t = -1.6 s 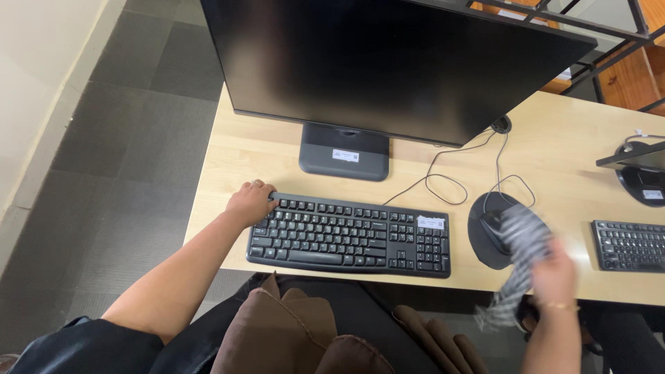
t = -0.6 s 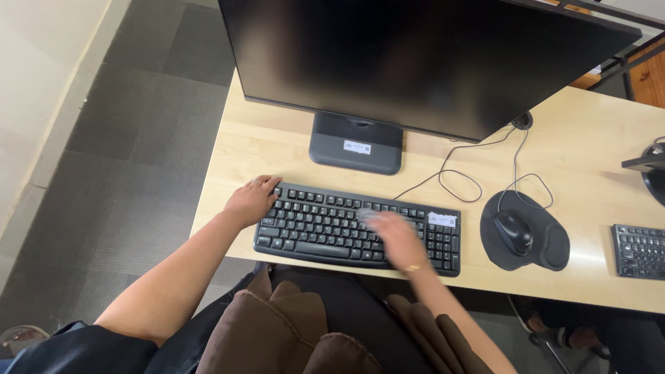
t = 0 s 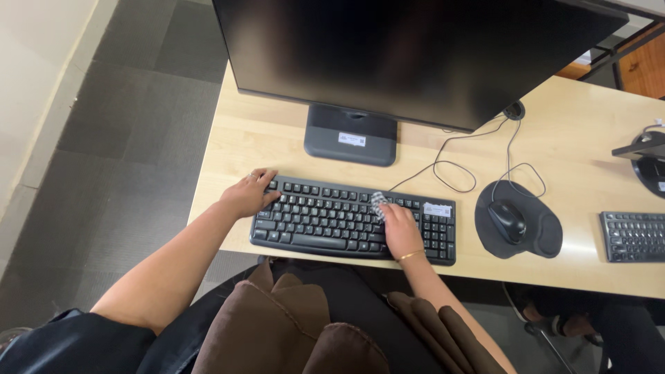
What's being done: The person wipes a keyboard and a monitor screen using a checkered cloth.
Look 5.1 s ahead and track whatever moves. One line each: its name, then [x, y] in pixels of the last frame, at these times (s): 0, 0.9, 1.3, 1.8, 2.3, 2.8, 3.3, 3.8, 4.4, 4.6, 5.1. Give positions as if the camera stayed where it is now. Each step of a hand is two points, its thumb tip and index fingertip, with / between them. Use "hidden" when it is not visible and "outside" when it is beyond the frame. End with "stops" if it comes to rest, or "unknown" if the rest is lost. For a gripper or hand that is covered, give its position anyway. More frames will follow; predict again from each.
black and white checkered cloth: [380, 205] [372, 204] [331, 227] [347, 212] [462, 224] [319, 220] [398, 182] [240, 137] [274, 117] [226, 184] [393, 144]
left hand: [278, 194]/[274, 170] [277, 195]/[274, 168] [277, 195]/[275, 168] [277, 195]/[275, 168] [278, 194]/[276, 168] [276, 198]/[275, 171] [249, 188]/[243, 166] [187, 190]/[183, 177] [193, 180]/[193, 164] [205, 167]/[203, 150] [261, 161]/[260, 144]
right hand: [387, 223]/[380, 208] [380, 219]/[375, 210] [353, 238]/[339, 231] [366, 229]/[352, 217] [461, 233]/[462, 218] [340, 228]/[326, 223] [404, 192]/[394, 184] [247, 148]/[233, 142] [271, 124]/[263, 110] [239, 183]/[234, 178] [392, 150]/[391, 136]

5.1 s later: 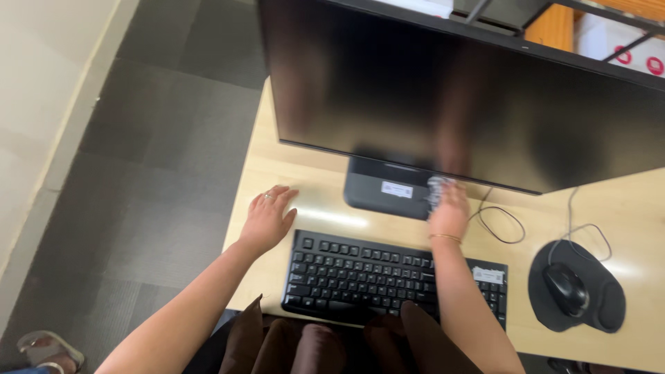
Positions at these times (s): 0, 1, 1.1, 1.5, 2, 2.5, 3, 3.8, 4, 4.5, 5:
black and white checkered cloth: [437, 192] [437, 210] [442, 215] [544, 227] [537, 199] [539, 211] [523, 32] outside outside outside outside
black widescreen monitor: [442, 99] [442, 99] [442, 99] [442, 99] [416, 109] [420, 126] [450, 124] [439, 125] [440, 124] [436, 122] [432, 124]
left hand: [293, 212]/[292, 192] [331, 204]/[330, 183] [331, 204]/[330, 182] [271, 163]/[270, 151] [256, 112]/[275, 120] [256, 122]/[266, 128] outside outside/[279, 8] outside/[281, 9] outside/[272, 16] outside/[274, 13]
right hand: [436, 198]/[437, 183] [445, 220]/[441, 195] [445, 231]/[441, 204] [550, 224]/[555, 210] [551, 192]/[548, 188] [556, 204]/[557, 196] [551, 55]/[545, 50] outside outside outside outside

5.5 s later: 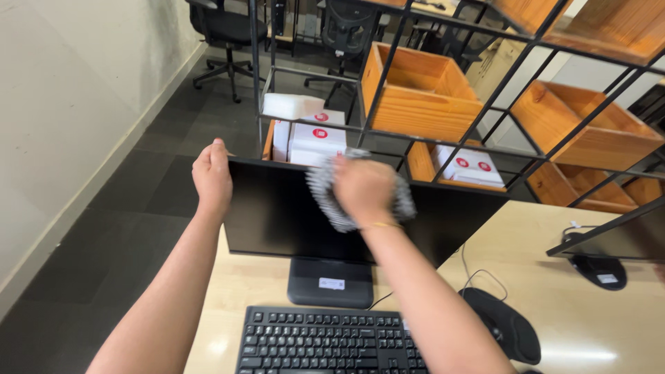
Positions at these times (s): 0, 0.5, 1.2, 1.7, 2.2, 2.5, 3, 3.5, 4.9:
black and white checkered cloth: [348, 192] [375, 197] [331, 195] [452, 208] [318, 204] [293, 190] [441, 214] [319, 203] [409, 211]
right hand: [337, 161]/[350, 181] [372, 175]/[382, 185] [317, 171]/[332, 183] [460, 188]/[463, 199] [313, 170]/[326, 182] [301, 173]/[316, 178] [458, 186]/[459, 196] [314, 183]/[342, 185] [426, 187]/[433, 195]

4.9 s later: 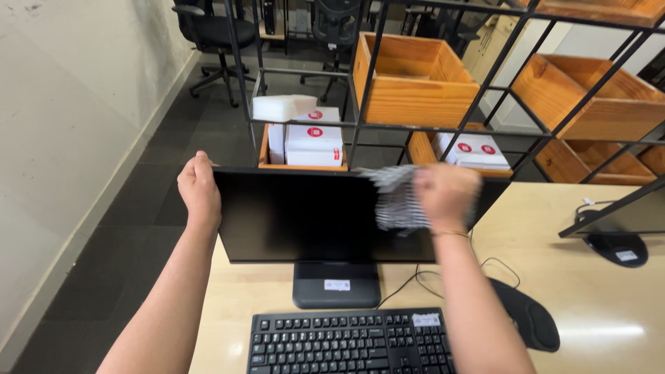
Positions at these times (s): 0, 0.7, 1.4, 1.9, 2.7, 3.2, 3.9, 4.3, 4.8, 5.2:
black and white checkered cloth: [407, 197] [446, 261] [318, 205] [306, 259] [328, 258] [447, 244] [303, 306] [279, 312] [267, 298] [264, 259]
black widescreen monitor: [348, 216] [364, 217] [359, 221] [362, 218] [366, 222] [362, 224] [363, 224] [342, 232] stops
left hand: [202, 154]/[216, 172] [205, 154]/[222, 172] [208, 160]/[221, 174] [203, 159]/[216, 176] [189, 164]/[201, 177] [181, 165]/[190, 178] [242, 193]/[244, 194] [233, 246]/[233, 254] [262, 299]/[262, 280] [278, 285]/[277, 261]
right hand: [422, 171]/[431, 178] [496, 169]/[496, 170] [295, 201]/[309, 169] [303, 274]/[282, 263] [328, 266]/[312, 250] [464, 225]/[482, 223] [299, 292]/[312, 281] [266, 308]/[292, 282] [276, 283]/[285, 276] [373, 174]/[374, 175]

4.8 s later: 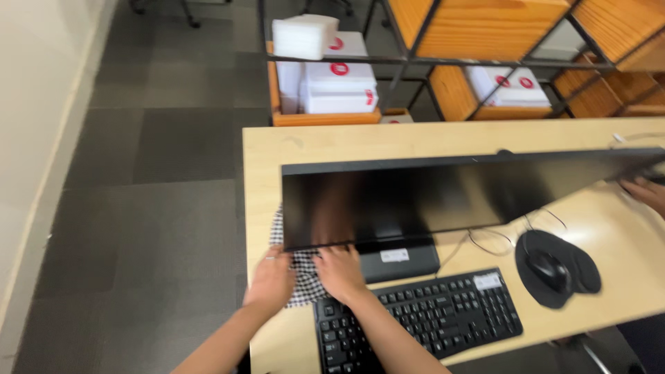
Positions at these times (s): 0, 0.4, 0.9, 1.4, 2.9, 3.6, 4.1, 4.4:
black and white checkered cloth: [301, 272] [290, 229] [277, 154] [333, 180] [312, 164] [360, 181] [408, 179] [346, 142]
left hand: [294, 273]/[289, 252] [313, 258]/[304, 230] [299, 174]/[291, 148] [334, 206]/[345, 186] [296, 167]/[316, 157] [312, 154]/[327, 140] [318, 148]/[330, 134] [316, 148]/[328, 126]
right hand: [314, 258]/[319, 247] [517, 146]/[502, 145] [469, 142]/[460, 145] [448, 124]/[448, 124] [294, 176]/[316, 172] [347, 175]/[370, 182] [388, 168]/[404, 173] [323, 148]/[340, 138]

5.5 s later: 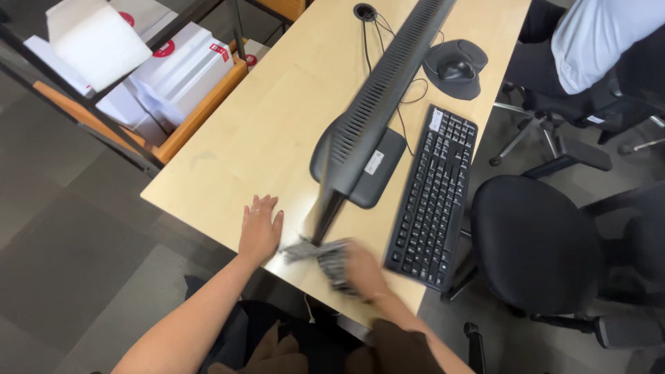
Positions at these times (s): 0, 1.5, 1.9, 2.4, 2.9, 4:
black and white checkered cloth: [330, 262] [383, 223] [427, 163] [404, 174] [386, 195] [426, 154]
black keyboard with white sticker: [432, 197] [422, 177] [425, 191] [418, 186] [419, 187] [415, 181]
left hand: [281, 214]/[274, 199] [306, 229]/[302, 210] [314, 232]/[301, 211] [349, 223]/[339, 213] [354, 233]/[345, 225] [354, 230]/[347, 216]
right hand: [354, 257]/[352, 246] [384, 248]/[376, 225] [436, 165]/[436, 148] [412, 185]/[397, 172] [397, 221]/[378, 209] [436, 178]/[425, 163]

